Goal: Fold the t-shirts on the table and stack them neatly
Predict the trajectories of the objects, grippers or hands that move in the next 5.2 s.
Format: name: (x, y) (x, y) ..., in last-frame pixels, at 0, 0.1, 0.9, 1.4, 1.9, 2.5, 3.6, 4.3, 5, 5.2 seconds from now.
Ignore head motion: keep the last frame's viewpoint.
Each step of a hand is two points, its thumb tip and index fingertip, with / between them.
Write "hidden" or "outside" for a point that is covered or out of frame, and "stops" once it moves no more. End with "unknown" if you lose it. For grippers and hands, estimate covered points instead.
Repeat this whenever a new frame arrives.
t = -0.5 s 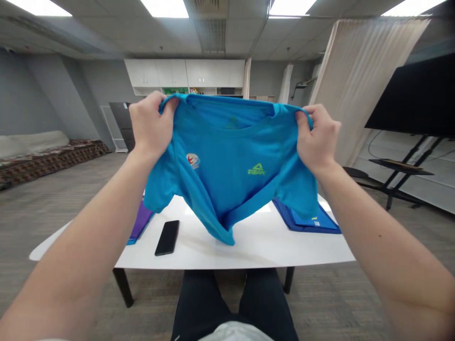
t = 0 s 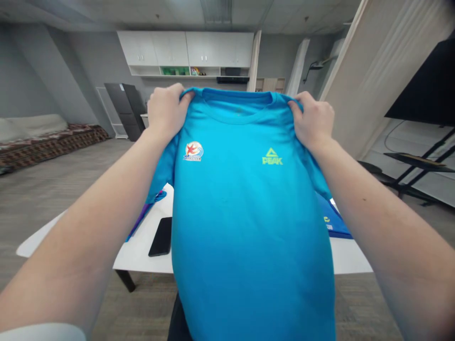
turquoise t-shirt: (245, 213) (239, 203) (229, 207) (230, 211) (229, 207) (231, 212) stops
left hand: (193, 94)/(184, 101) (201, 119)/(194, 123) (210, 171)/(207, 174) (195, 180)/(190, 184) (191, 177)/(187, 178) (196, 183)/(196, 179) (222, 199)/(220, 193) (225, 219)/(223, 210) (224, 249)/(220, 234) (223, 268)/(220, 246)
right hand: (291, 101)/(293, 103) (274, 121)/(277, 123) (241, 170)/(244, 171) (260, 181)/(261, 181) (262, 178)/(263, 178) (255, 183)/(257, 179) (237, 197)/(239, 191) (242, 217)/(243, 208) (242, 237)/(238, 233) (231, 251)/(227, 245)

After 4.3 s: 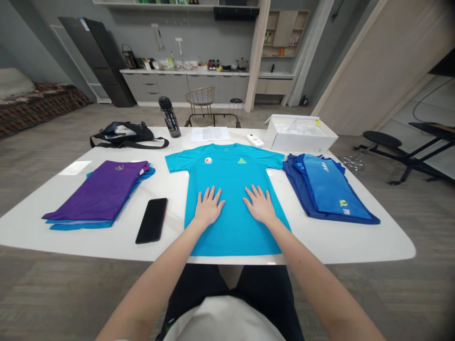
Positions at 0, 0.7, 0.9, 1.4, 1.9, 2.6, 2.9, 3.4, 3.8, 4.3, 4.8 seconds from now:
turquoise t-shirt: (230, 189) (230, 189) (230, 189) (234, 195) (231, 192) (229, 193) (229, 192) (230, 193) (230, 195) (229, 197) (228, 199)
left hand: (224, 201)/(221, 189) (222, 235)/(218, 218) (221, 257)/(217, 232) (210, 261)/(207, 250) (188, 249)/(192, 234) (175, 247)/(181, 228) (169, 253)/(178, 237) (156, 255)/(162, 243) (165, 265)/(177, 256) (163, 269)/(173, 261) (183, 182)/(184, 174)
right hand: (244, 199)/(246, 188) (243, 222)/(239, 216) (230, 240)/(226, 231) (215, 255)/(213, 255) (249, 247)/(240, 236) (282, 250)/(275, 243) (301, 253)/(297, 240) (311, 253)/(305, 242) (304, 258)/(291, 248) (295, 264)/(289, 254) (269, 190)/(269, 187)

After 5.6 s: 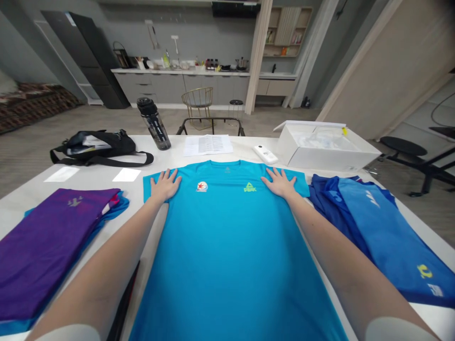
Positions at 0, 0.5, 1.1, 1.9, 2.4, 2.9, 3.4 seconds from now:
left hand: (180, 177)/(177, 170) (207, 171)/(205, 165) (190, 169)/(189, 162) (198, 184)/(196, 174) (219, 209)/(216, 194) (225, 241)/(220, 219) unknown
right hand: (263, 177)/(267, 169) (239, 170)/(242, 166) (262, 165)/(265, 164) (260, 179)/(265, 170) (248, 197)/(251, 184) (245, 234)/(248, 214) (256, 278)/(257, 247)

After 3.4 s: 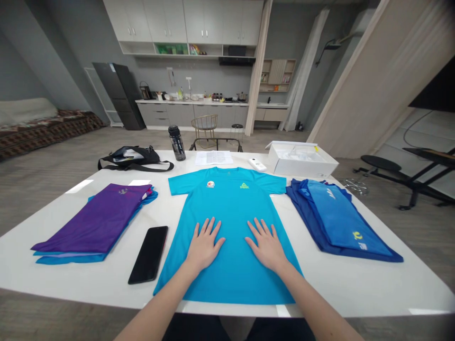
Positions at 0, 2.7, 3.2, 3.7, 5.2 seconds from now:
right hand: (246, 238)/(248, 222) (237, 154)/(239, 155) (225, 164)/(225, 165) (216, 183)/(214, 182) (246, 169)/(247, 170)

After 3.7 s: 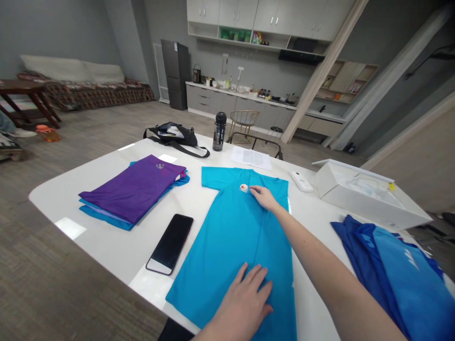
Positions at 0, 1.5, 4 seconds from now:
left hand: (273, 308)/(274, 285) (268, 306)/(274, 281) (207, 226)/(211, 221)
right hand: (252, 188)/(249, 186) (287, 183)/(287, 183) (223, 177)/(227, 175)

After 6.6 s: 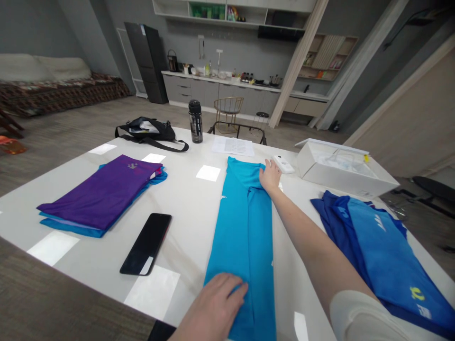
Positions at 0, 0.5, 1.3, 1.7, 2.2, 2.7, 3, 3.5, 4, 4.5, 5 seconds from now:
turquoise t-shirt: (245, 229) (245, 229) (245, 229) (245, 229) (245, 229) (245, 229) (245, 229) (244, 243) (246, 225) (244, 204) (244, 202)
left hand: (243, 299)/(249, 286) (247, 286)/(250, 254) (241, 300)/(248, 271) (241, 298)/(243, 265) (237, 340)/(245, 298) (210, 329)/(239, 321) outside/(235, 336) outside (234, 266)/(237, 261) (244, 173)/(244, 172) (239, 168)/(243, 163)
right hand: (260, 170)/(264, 162) (249, 187)/(251, 178) (243, 253)/(242, 234) (243, 275)/(241, 251) (245, 310)/(239, 280) outside/(240, 320) outside/(240, 336) outside (268, 277)/(257, 264) (260, 179)/(258, 182) (258, 171)/(258, 166)

